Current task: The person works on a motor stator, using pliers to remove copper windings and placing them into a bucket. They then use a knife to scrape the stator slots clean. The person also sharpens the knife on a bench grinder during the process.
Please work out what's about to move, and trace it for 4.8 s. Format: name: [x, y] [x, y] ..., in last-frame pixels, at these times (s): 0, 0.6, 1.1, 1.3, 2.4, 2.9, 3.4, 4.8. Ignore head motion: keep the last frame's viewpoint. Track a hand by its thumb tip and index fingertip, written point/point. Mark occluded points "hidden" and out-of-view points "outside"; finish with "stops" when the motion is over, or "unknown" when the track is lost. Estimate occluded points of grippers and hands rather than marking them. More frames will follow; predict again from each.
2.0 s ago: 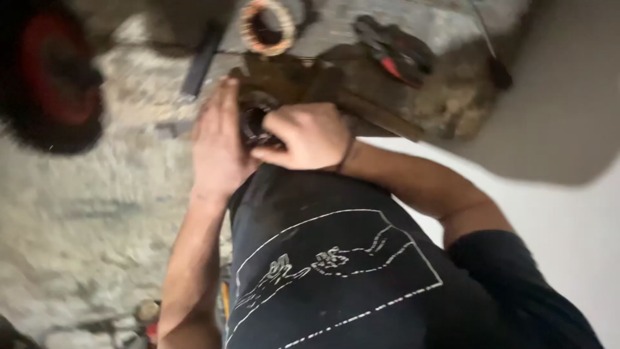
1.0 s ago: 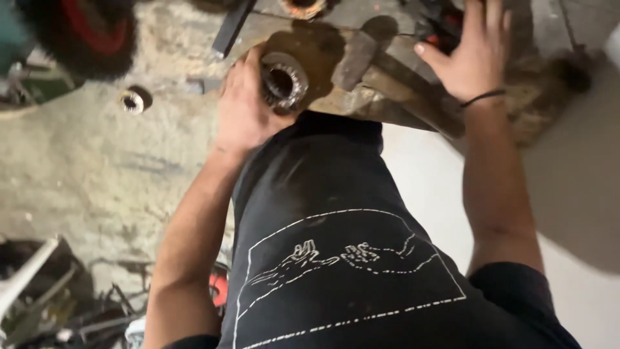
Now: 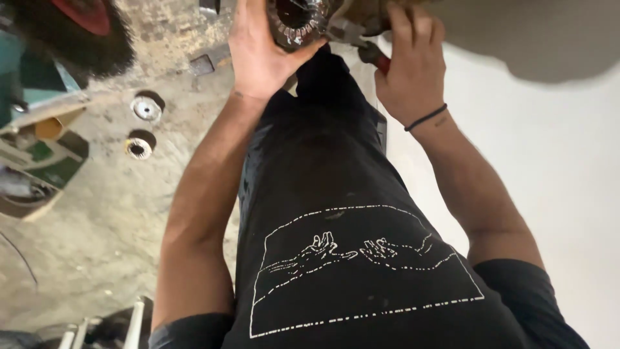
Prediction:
steel motor stator: [298, 17] [301, 11] [297, 7] [299, 5] [294, 7] outside stops
red and black pliers: [370, 50] [364, 46] [379, 51] [379, 49] outside outside outside outside
small scrap of wire: hidden hidden hidden hidden hidden hidden [239, 126] [307, 198]
left hand: [318, 40]/outside [317, 37]/outside [315, 50]/outside [318, 49]/outside [311, 60]/outside outside [234, 134]/[209, 109] [316, 189]/[313, 182]
right hand: [388, 59]/[396, 9] [385, 57]/[382, 41] [416, 65]/[381, 86] [418, 75]/[359, 74] [373, 10]/outside outside outside [430, 78]/[424, 73]

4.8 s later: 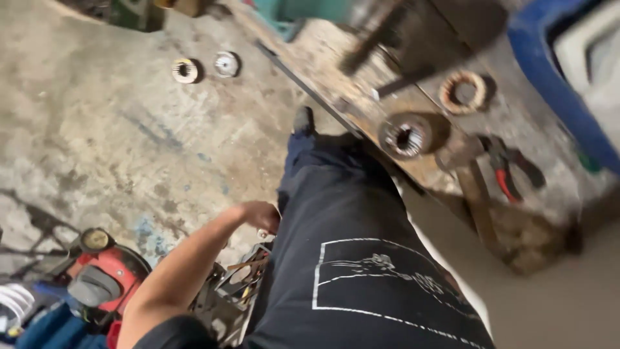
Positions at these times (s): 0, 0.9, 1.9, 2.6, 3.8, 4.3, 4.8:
steel motor stator: [405, 136] [405, 136] [419, 146] [423, 137] [411, 139] [512, 173] [580, 234]
string-bound copper winding ring: [463, 93] [463, 93] [463, 93] [463, 93] [463, 93] [468, 95] [460, 109]
left hand: [278, 234]/[277, 228] [245, 218]/[246, 222] [423, 141]/[432, 124] [395, 110]/[388, 118] [388, 157]/[414, 108] [447, 129]/[472, 100] [462, 134]/[477, 117]
right hand: [397, 251]/[396, 245] [379, 281]/[373, 266] [451, 203]/[448, 191] [439, 166]/[444, 154] [408, 163]/[415, 149] [495, 195]/[520, 185] [544, 232]/[565, 237]

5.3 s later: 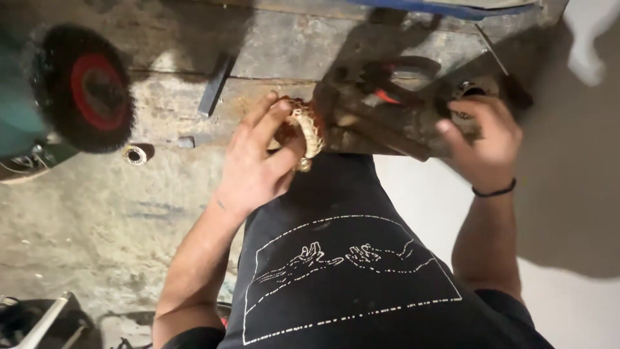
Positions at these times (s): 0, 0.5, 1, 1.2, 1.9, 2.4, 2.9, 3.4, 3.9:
string-bound copper winding ring: [302, 131] [302, 165] [283, 175] [285, 173] [292, 164] [297, 181] [300, 195] [332, 152] [301, 154]
left hand: [291, 156]/[303, 145] [293, 196]/[273, 158] [279, 227]/[258, 146] [288, 217]/[253, 147] [268, 200]/[263, 151] [261, 217]/[262, 161] [271, 221]/[272, 199] [291, 192]/[288, 186] [266, 194]/[267, 192]
right hand: [444, 120]/[460, 106] [304, 187]/[294, 152] [302, 199]/[289, 182] [301, 185]/[286, 150] [297, 155]/[285, 145] [297, 178]/[295, 157] [291, 196]/[290, 170] [308, 166]/[308, 142] [268, 187]/[267, 160]

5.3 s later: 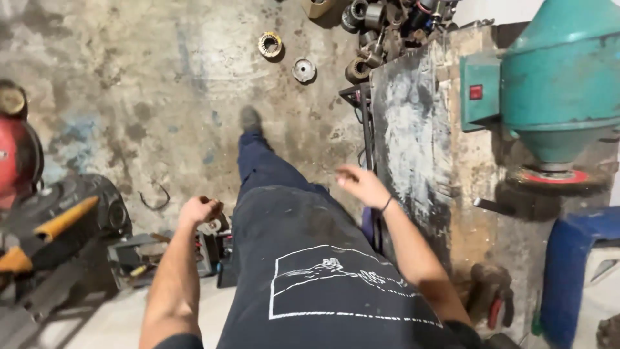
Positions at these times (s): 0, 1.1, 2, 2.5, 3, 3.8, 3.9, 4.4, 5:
string-bound copper winding ring: [212, 207] outside outside hidden hidden outside outside outside outside
left hand: [217, 202]/[211, 209] outside outside unknown
right hand: [340, 181]/[337, 168] outside outside outside outside outside outside outside outside

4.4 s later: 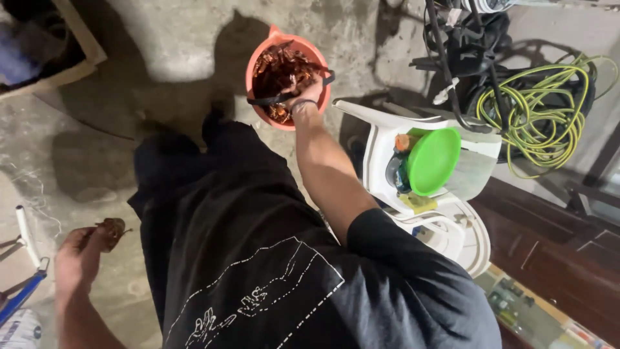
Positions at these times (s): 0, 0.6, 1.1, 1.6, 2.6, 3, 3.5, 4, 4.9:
string-bound copper winding ring: [109, 233] [12, 102] outside [138, 68] outside [238, 11] [331, 44] outside hidden
orange bucket of copper scrap: [288, 81] outside outside outside outside outside outside outside outside
left hand: [98, 230]/[97, 233] [13, 97]/[11, 118] outside [108, 46]/[128, 81] outside outside/[240, 15] [335, 30]/[331, 43] outside unknown
right hand: [313, 72]/[303, 76] outside outside outside outside outside outside outside unknown

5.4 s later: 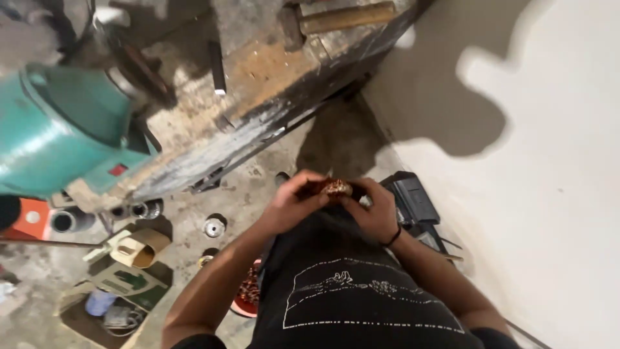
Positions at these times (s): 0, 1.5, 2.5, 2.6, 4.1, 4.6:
string-bound copper winding ring: [334, 188] [268, 74] [259, 56] [274, 50] [324, 58] [335, 42]
left hand: [327, 201]/[328, 184] [268, 73]/[253, 63] [286, 61]/[243, 41] [304, 50]/[259, 36] [321, 66]/[316, 68] [342, 63]/[321, 51]
right hand: [345, 199]/[350, 184] [339, 38]/[332, 29] [330, 25]/[322, 16] [335, 27]/[326, 19] [342, 42]/[335, 48] [354, 17]/[333, 43]

